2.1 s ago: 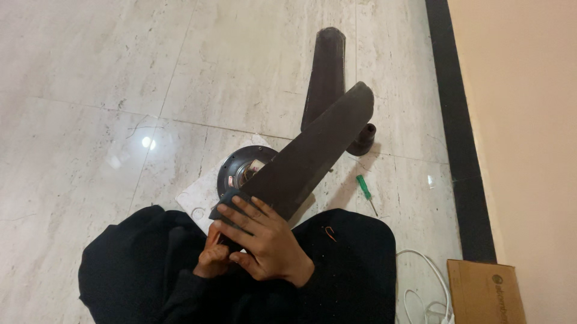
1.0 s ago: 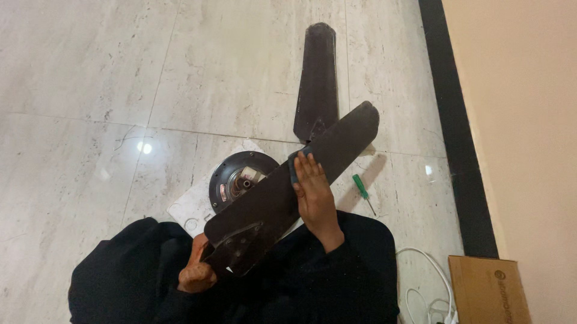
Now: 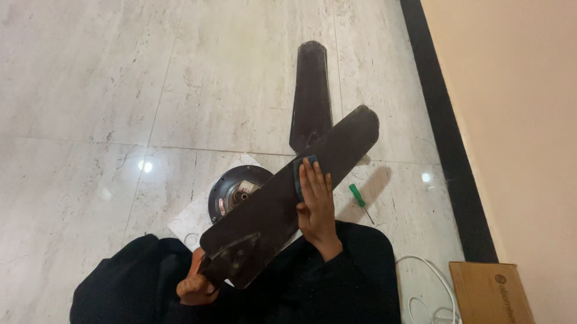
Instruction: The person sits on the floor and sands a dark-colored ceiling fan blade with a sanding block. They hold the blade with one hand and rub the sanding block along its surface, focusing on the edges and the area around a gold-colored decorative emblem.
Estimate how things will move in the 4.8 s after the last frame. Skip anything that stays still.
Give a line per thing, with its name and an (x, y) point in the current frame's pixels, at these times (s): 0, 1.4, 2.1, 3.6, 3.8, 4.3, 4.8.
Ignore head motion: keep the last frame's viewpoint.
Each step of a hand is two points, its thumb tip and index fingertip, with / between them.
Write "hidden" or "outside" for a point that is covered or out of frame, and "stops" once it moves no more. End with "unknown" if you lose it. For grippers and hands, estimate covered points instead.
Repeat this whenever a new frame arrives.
dark brown ceiling fan blade: (288, 194) (262, 164) (264, 189) (235, 195) (237, 202) (248, 201) (249, 212)
blue-gray sanding block: (306, 175) (252, 218) (292, 185) (258, 218) (306, 195) (253, 215) (272, 207)
left hand: (193, 275)/(215, 237) (175, 258)/(190, 233) (226, 238)/(237, 220) (177, 234)/(204, 212) (191, 235)/(206, 220) (218, 242)/(224, 248) (223, 247)/(228, 260)
right hand: (297, 200)/(302, 164) (254, 239)/(245, 225) (284, 202)/(280, 192) (259, 228)/(252, 211) (312, 215)/(307, 184) (241, 252)/(247, 208) (259, 238)/(266, 198)

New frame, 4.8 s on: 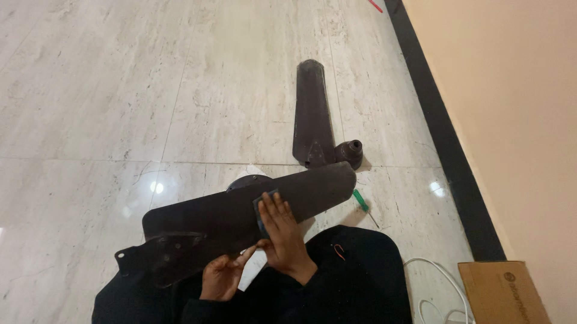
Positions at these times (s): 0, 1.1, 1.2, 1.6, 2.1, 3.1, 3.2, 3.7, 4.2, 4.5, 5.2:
dark brown ceiling fan blade: (248, 218) (260, 219) (257, 219) (253, 212) (263, 214) (232, 204) (230, 203) (234, 207) (218, 217) (205, 216) (213, 214)
blue-gray sanding block: (268, 209) (248, 191) (284, 178) (301, 185) (284, 186) (231, 224) (242, 216) (290, 191) (251, 216) (302, 187) (249, 218)
left hand: (224, 254)/(230, 267) (233, 257)/(237, 262) (231, 258)/(236, 268) (234, 245)/(236, 262) (249, 249)/(258, 256) (199, 234)/(211, 230) (196, 238)/(207, 233) (200, 240)/(205, 232) (207, 242)/(215, 238) (198, 248)/(201, 243) (207, 251)/(212, 249)
right hand: (256, 239)/(262, 201) (233, 235)/(234, 194) (267, 210)/(273, 174) (283, 215)/(291, 179) (275, 223)/(272, 176) (230, 264)/(222, 227) (239, 250)/(232, 218) (285, 199)/(278, 195) (250, 231)/(240, 221) (296, 203)/(289, 187) (252, 238)/(238, 223)

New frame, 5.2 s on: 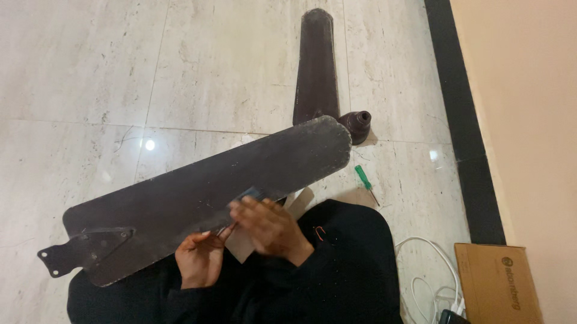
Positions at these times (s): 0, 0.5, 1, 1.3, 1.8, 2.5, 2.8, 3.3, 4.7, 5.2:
dark brown ceiling fan blade: (209, 193) (194, 212) (192, 219) (198, 215) (203, 214) (230, 207) (215, 204) (214, 203) (200, 213) (199, 207)
blue-gray sanding block: (247, 201) (259, 194) (303, 170) (241, 193) (292, 162) (235, 167) (307, 151) (255, 183) (340, 149) (306, 161)
left hand: (203, 231)/(207, 230) (212, 235)/(215, 245) (206, 233)/(215, 245) (214, 232)/(223, 237) (219, 233)/(227, 244) (231, 229)/(238, 225) (224, 232)/(232, 238) (220, 228)/(230, 235) (221, 237)/(224, 218) (210, 232)/(212, 241)
right hand: (249, 221)/(235, 206) (261, 221)/(249, 192) (290, 187)/(300, 153) (229, 238)/(228, 199) (271, 187)/(279, 152) (226, 193)/(219, 164) (291, 164)/(296, 137) (243, 214)/(244, 179) (326, 158)/(345, 133) (286, 185)/(305, 148)

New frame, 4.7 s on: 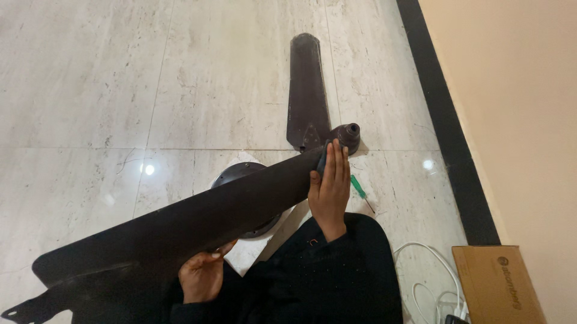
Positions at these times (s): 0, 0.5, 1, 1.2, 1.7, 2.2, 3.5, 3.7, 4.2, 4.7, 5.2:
dark brown ceiling fan blade: (191, 230) (191, 225) (195, 226) (195, 222) (195, 215) (197, 216) (199, 212) (194, 217) (179, 220) (191, 215) (196, 220)
blue-gray sanding block: (325, 161) (292, 174) (332, 162) (324, 168) (258, 204) (326, 172) (283, 184) (318, 172) (240, 211) (246, 203) (328, 164)
left hand: (213, 255)/(215, 235) (202, 249)/(204, 259) (207, 252)/(206, 262) (201, 253)/(203, 261) (199, 254)/(199, 257) (197, 250)/(202, 260) (196, 251)/(198, 260) (197, 252)/(197, 263) (192, 253)/(194, 264) (195, 251)/(196, 262) (200, 252)/(200, 265)
right hand: (312, 171)/(330, 145) (274, 199)/(291, 162) (320, 174)/(338, 149) (309, 182)/(334, 158) (242, 231)/(244, 202) (315, 184)/(335, 160) (275, 198)/(275, 181) (305, 181)/(311, 162) (231, 242)/(236, 203) (235, 233)/(240, 194) (318, 173)/(344, 153)

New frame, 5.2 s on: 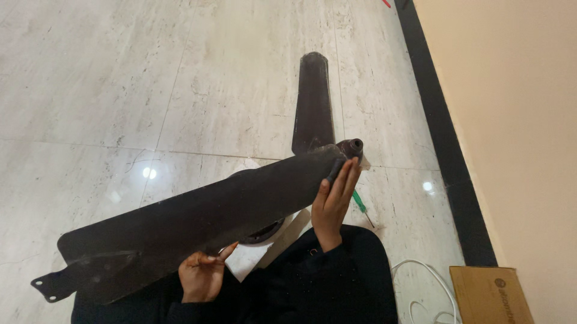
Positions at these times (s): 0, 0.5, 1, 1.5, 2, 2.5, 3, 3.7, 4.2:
dark brown ceiling fan blade: (204, 221) (202, 221) (206, 224) (204, 226) (211, 225) (217, 220) (213, 227) (216, 228) (211, 228)
blue-gray sanding block: (335, 172) (328, 181) (358, 182) (345, 178) (345, 175) (305, 175) (320, 172) (342, 172) (297, 178)
left hand: (204, 252)/(204, 264) (206, 252)/(207, 264) (207, 251)/(207, 264) (209, 250)/(208, 264) (218, 258)/(215, 265) (214, 249)/(213, 261) (217, 258)/(217, 266) (208, 261)/(215, 270) (211, 257)/(218, 264)
right hand: (325, 180)/(352, 162) (314, 188)/(346, 173) (348, 183)/(365, 169) (334, 184)/(362, 166) (340, 180)/(355, 161) (301, 190)/(309, 170) (313, 185)/(321, 163) (335, 185)/(349, 161) (284, 202)/(286, 173)

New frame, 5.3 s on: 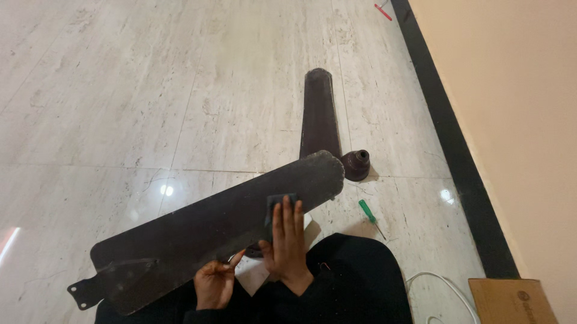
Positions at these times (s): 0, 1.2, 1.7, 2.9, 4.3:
dark brown ceiling fan blade: (216, 229) (220, 231) (220, 234) (232, 225) (285, 223)
blue-gray sanding block: (281, 209) (245, 229) (316, 188) (304, 212) (376, 188)
left hand: (223, 261)/(220, 272) (220, 261)/(219, 271) (225, 265)/(223, 273) (221, 258)/(220, 245) (177, 252)/(213, 246)
right hand: (261, 239)/(278, 206) (236, 262)/(237, 224) (298, 204)/(312, 179) (298, 216)/(298, 205) (372, 184)/(370, 180)

